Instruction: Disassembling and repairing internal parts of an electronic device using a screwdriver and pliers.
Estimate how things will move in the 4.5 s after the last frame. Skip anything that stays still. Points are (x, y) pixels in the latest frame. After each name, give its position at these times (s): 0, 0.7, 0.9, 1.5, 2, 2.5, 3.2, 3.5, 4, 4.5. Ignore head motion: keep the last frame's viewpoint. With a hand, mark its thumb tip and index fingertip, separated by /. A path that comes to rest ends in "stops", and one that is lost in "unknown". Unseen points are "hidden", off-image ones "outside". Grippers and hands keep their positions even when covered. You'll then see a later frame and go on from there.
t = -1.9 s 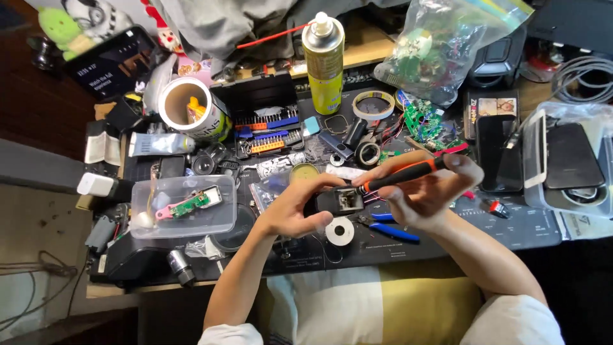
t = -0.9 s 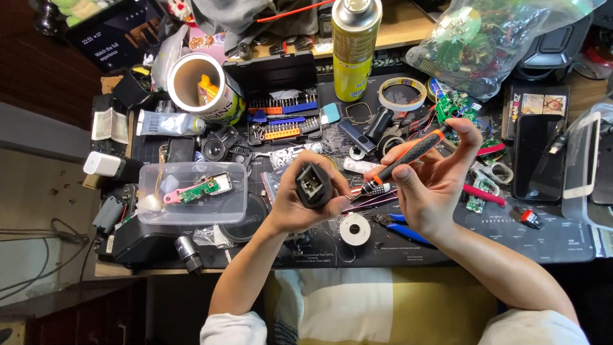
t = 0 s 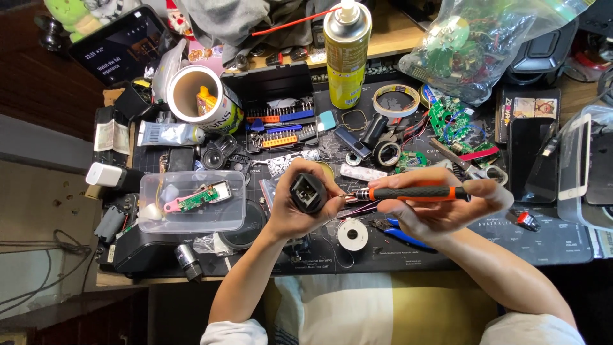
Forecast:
black hair clipper body: (307, 193) (348, 205) (349, 213) (351, 214) (352, 214) (353, 213) (353, 213) (353, 212) (351, 210) (353, 207)
orange and black screwdriver: (410, 194) (441, 214) (434, 227) (423, 224) (420, 218) (423, 213) (421, 213) (424, 213) (419, 190) (419, 177)
left hand: (342, 202)/(323, 182) (368, 216)/(359, 189) (363, 218)/(361, 194) (357, 219)/(368, 194) (360, 222)/(369, 195) (371, 228)/(370, 196) (374, 230)/(374, 197) (371, 231)/(373, 195) (367, 229)/(370, 193) (367, 227)/(369, 190)
right hand: (393, 207)/(393, 182) (430, 221)/(421, 192) (436, 223)/(428, 193) (419, 210)/(420, 175) (422, 209)/(428, 169) (418, 201)/(432, 157) (421, 200)/(451, 155) (420, 202)/(461, 156) (416, 196)/(470, 150) (404, 188)/(471, 141)

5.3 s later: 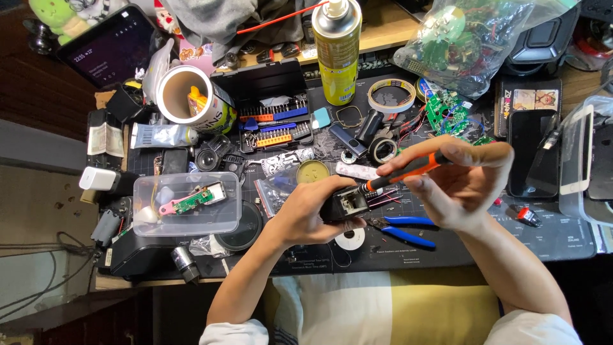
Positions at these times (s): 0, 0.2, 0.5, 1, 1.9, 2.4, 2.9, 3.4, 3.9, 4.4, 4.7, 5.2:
black hair clipper body: (345, 204) (345, 205) (346, 206) (345, 205) (342, 219) (341, 223) (337, 206) (337, 202) (335, 201) (335, 197) (330, 198) (329, 195)
orange and black screwdriver: (406, 171) (406, 171) (405, 179) (413, 199) (410, 220) (403, 222) (398, 207) (401, 202) (402, 201) (396, 203) (389, 204) (387, 204)
left hand: (360, 227)/(354, 187) (359, 227)/(355, 186) (359, 227)/(356, 187) (342, 216)/(348, 187) (338, 219)/(345, 197) (340, 221)/(343, 202) (330, 211)/(338, 189) (338, 208)/(339, 188) (336, 210)/(337, 188) (332, 202)/(335, 184) (328, 205)/(336, 183) (323, 194)/(330, 181)
right hand: (416, 180)/(458, 159) (414, 181)/(460, 157) (402, 182)/(404, 168) (407, 211)/(410, 190) (414, 232)/(434, 219) (412, 236)/(401, 212) (403, 225)/(411, 204) (396, 220)/(396, 188) (400, 214)/(409, 196) (396, 217)/(401, 196) (397, 217)/(401, 199) (389, 218)/(401, 202)

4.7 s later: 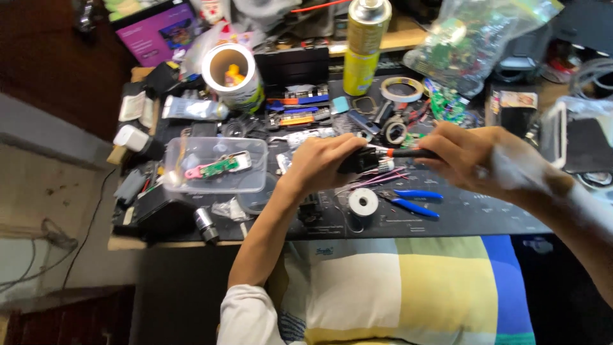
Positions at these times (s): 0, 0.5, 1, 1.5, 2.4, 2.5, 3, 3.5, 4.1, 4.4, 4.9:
black hair clipper body: (355, 161) (356, 157) (357, 161) (358, 163) (364, 167) (363, 167) (367, 170) stops
orange and black screwdriver: (414, 153) (412, 153) (414, 151) (418, 154) (429, 158) (425, 159) (430, 166) (424, 170) (422, 176) (428, 170) (428, 174)
left hand: (352, 169)/(363, 145) (349, 159)/(359, 142) (348, 164)/(359, 146) (356, 168)/(362, 148) (371, 167)/(369, 154) (361, 171)/(367, 153) (359, 178)/(368, 155) (362, 175)/(368, 160) (360, 183)/(369, 161) (360, 160)/(366, 161) (360, 157)/(363, 162)
right hand: (420, 164)/(424, 148) (414, 163)/(424, 151) (416, 156)/(422, 147) (416, 156)/(419, 153) (416, 156)/(426, 162) (416, 179)/(424, 166) (420, 189)/(418, 148) (421, 193)/(421, 173) (425, 174)/(419, 169) (418, 176)/(424, 178) (417, 179)/(417, 179)

